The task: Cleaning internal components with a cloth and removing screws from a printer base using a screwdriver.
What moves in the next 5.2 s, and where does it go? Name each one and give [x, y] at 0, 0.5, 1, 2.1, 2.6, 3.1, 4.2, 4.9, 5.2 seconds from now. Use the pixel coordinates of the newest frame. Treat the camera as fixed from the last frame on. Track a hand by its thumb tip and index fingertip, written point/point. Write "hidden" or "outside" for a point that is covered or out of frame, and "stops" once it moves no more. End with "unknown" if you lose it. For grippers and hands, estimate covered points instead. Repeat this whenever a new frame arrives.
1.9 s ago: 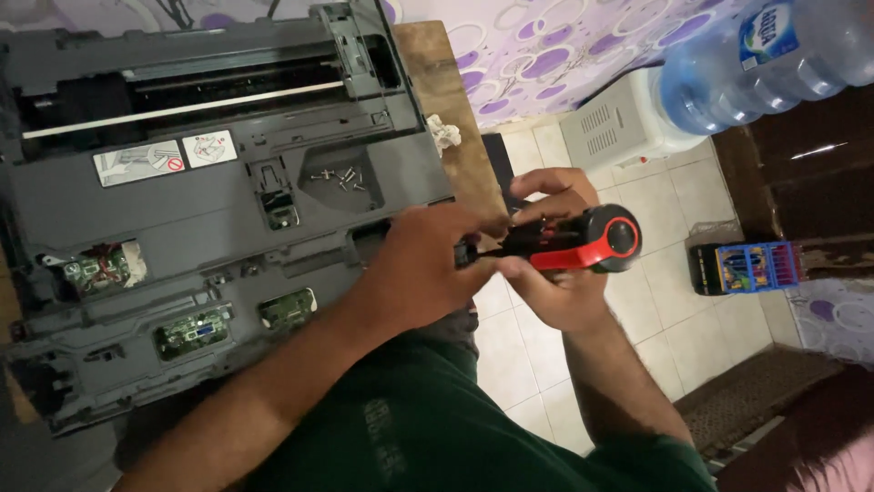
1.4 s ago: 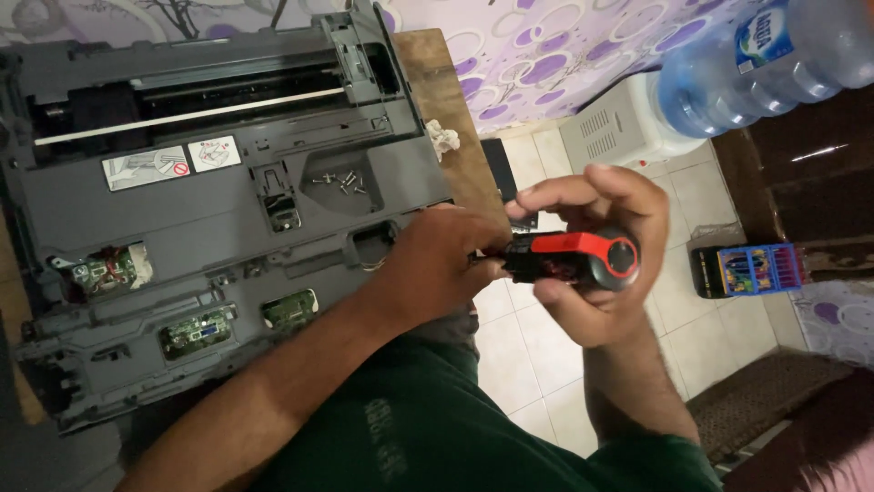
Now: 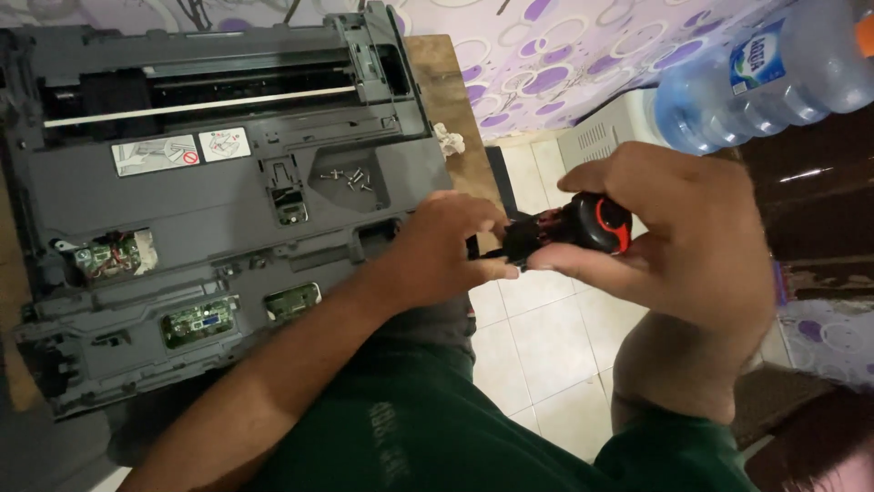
black and red multi-bit screwdriver: [565, 232] [559, 228] [558, 232] [546, 236] [554, 233] [552, 237] [556, 237] [627, 223] [620, 221]
left hand: [516, 268]/[516, 243] [521, 273]/[508, 241] [513, 268]/[499, 247] [509, 258]/[490, 258] [508, 263]/[489, 256] [500, 259]/[477, 264] [333, 191]/[332, 156] [323, 168]/[330, 171] [327, 180]/[312, 187]
right hand: [533, 270]/[564, 195] [528, 262]/[535, 163] [531, 283]/[561, 192] [582, 270]/[561, 198] [575, 255]/[569, 200] [580, 266]/[569, 195] [509, 250]/[553, 174] [557, 234]/[575, 202] [558, 235]/[572, 202]

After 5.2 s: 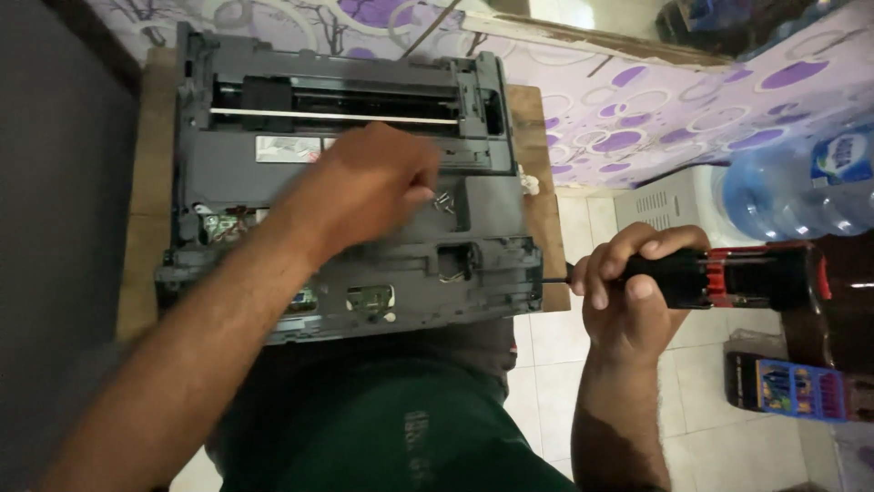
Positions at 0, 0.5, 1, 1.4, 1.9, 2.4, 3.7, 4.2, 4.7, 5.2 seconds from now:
black and red multi-bit screwdriver: [707, 277] [696, 272] [711, 268] [688, 256] [615, 268] [445, 241] [173, 284] [156, 306] [142, 292] [177, 272]
small silver screw: hidden hidden [446, 195] [421, 236] [317, 267] [118, 298] [226, 324] hidden hidden hidden
left hand: [429, 191]/[415, 194] [438, 197]/[454, 173] [438, 198]/[452, 187] [419, 240]/[434, 222] [321, 268]/[327, 257] [133, 278]/[142, 279] [231, 330]/[227, 324] [225, 338]/[219, 338] [207, 340]/[199, 339] [204, 346]/[202, 348]
right hand: [642, 279]/[658, 252] [622, 268]/[640, 245] [643, 267]/[654, 243] [619, 261]/[626, 231] [561, 284]/[557, 254] [413, 273]/[402, 236] [99, 354]/[122, 309] [94, 390]/[80, 347] [85, 367]/[84, 332] [109, 345]/[111, 310]

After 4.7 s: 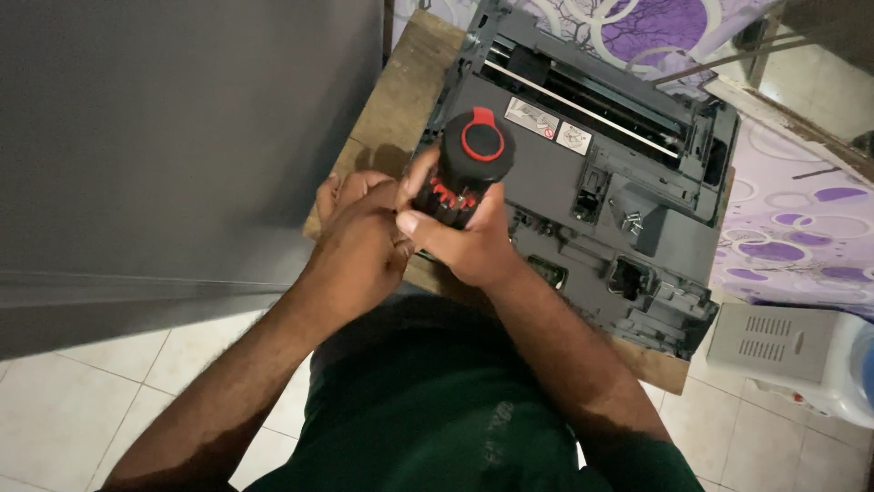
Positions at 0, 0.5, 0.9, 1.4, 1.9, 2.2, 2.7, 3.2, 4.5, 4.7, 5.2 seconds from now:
black and red multi-bit screwdriver: [462, 174] [493, 170] [471, 211] [475, 213] [465, 201] [458, 203] [460, 218] [463, 226] [448, 222] [455, 215] [452, 198]
left hand: [420, 241]/[411, 238] [421, 244]/[416, 245] [409, 245]/[413, 246] [415, 251]/[418, 254] [429, 241]/[428, 249] [424, 246]/[428, 244] [438, 247]/[441, 242] [441, 243]/[448, 238] [423, 232]/[432, 240] [434, 246]/[451, 207] [437, 248]/[446, 226]
right hand: [394, 211]/[405, 184] [413, 203]/[428, 177] [404, 248]/[413, 212] [416, 260]/[412, 217] [451, 257]/[463, 161] [447, 236]/[449, 140] [470, 235]/[439, 186] [463, 248]/[423, 196] [431, 268]/[436, 179] [447, 252]/[446, 192] [461, 227]/[460, 166]

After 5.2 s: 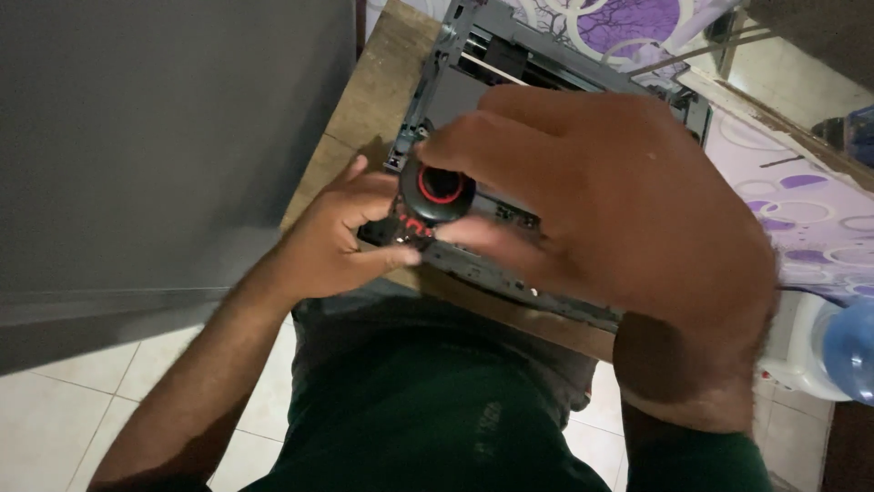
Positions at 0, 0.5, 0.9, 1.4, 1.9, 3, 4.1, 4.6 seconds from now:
black and red multi-bit screwdriver: [430, 200] [444, 225] [440, 224] [423, 249] [446, 207] outside [872, 313] [832, 306]
left hand: [418, 247]/[426, 225] [414, 253]/[424, 215] [412, 240]/[391, 241] [406, 237]/[433, 222] [411, 238]/[415, 241] [607, 216]/[599, 221] [598, 207]/[604, 226] [507, 180]/[527, 176]
right hand: [441, 229]/[438, 166] [408, 282]/[482, 204] [436, 257]/[413, 196] [433, 254]/[399, 224] [393, 228]/[453, 217] outside [857, 308]/outside [820, 308]/outside

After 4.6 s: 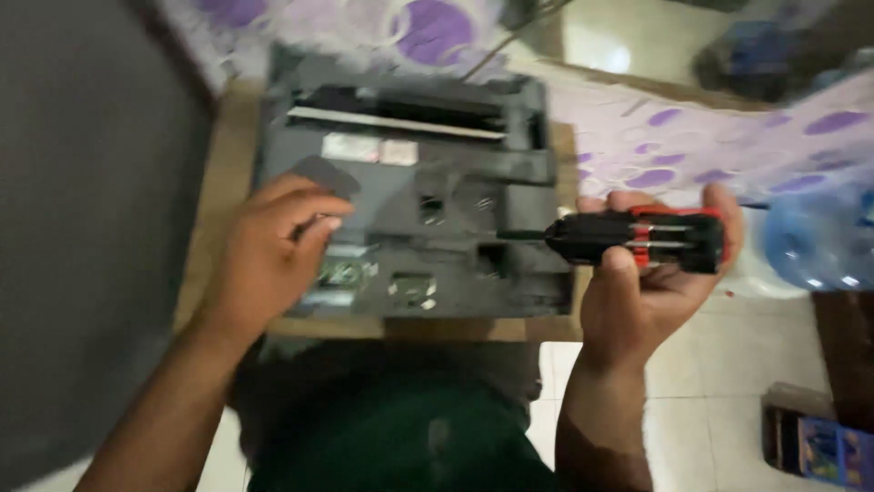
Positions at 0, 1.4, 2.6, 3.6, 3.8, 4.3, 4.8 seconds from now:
black and red multi-bit screwdriver: [631, 239] [224, 221] [203, 228] [191, 247] [195, 253] [180, 233] [150, 250]
small silver screw: [332, 217] [245, 284] [246, 292] [250, 291] [247, 289] [250, 294] hidden
left hand: [332, 217]/[351, 208] [258, 291]/[246, 264] [265, 299]/[255, 278] [266, 299]/[257, 277] [265, 296]/[255, 279] [264, 301]/[253, 286] [224, 313]/[235, 286]
right hand: [614, 246]/[714, 197] [218, 261]/[227, 123] [204, 266]/[193, 137] [201, 282]/[176, 164] [206, 293]/[180, 172] [179, 279]/[157, 162] [144, 298]/[110, 192]

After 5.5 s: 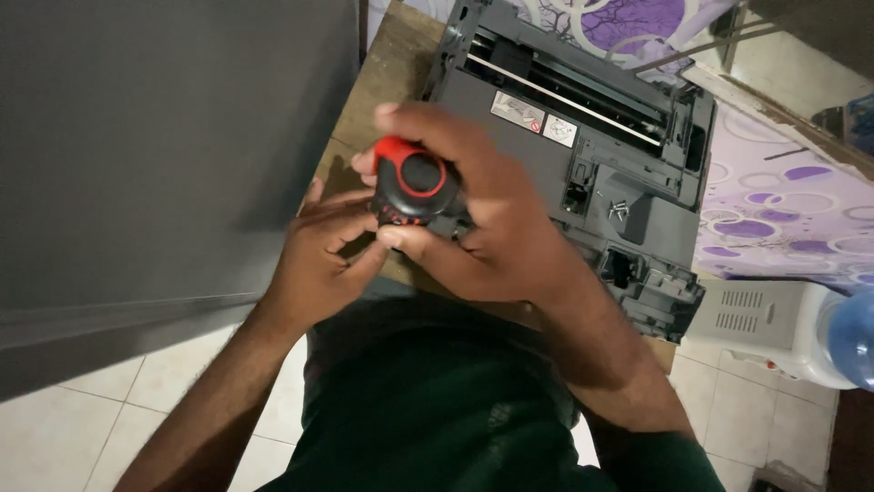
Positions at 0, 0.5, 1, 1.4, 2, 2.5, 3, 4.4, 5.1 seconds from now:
black and red multi-bit screwdriver: [411, 189] [423, 199] [400, 206] [428, 217] [453, 234] [419, 240] [435, 225] [482, 213] [420, 199]
left hand: [386, 235]/[402, 221] [399, 241]/[399, 233] [392, 235]/[392, 238] [403, 228]/[367, 244] [407, 228]/[382, 244] [399, 228]/[395, 221] [287, 221]/[277, 239] [402, 229]/[383, 233] [397, 236]/[393, 184]
right hand: [388, 226]/[390, 122] [374, 249]/[407, 148] [396, 247]/[373, 163] [409, 243]/[365, 186] [422, 264]/[371, 201] [378, 270]/[375, 186] [400, 276]/[437, 164] [435, 234]/[466, 187] [381, 225]/[440, 163]

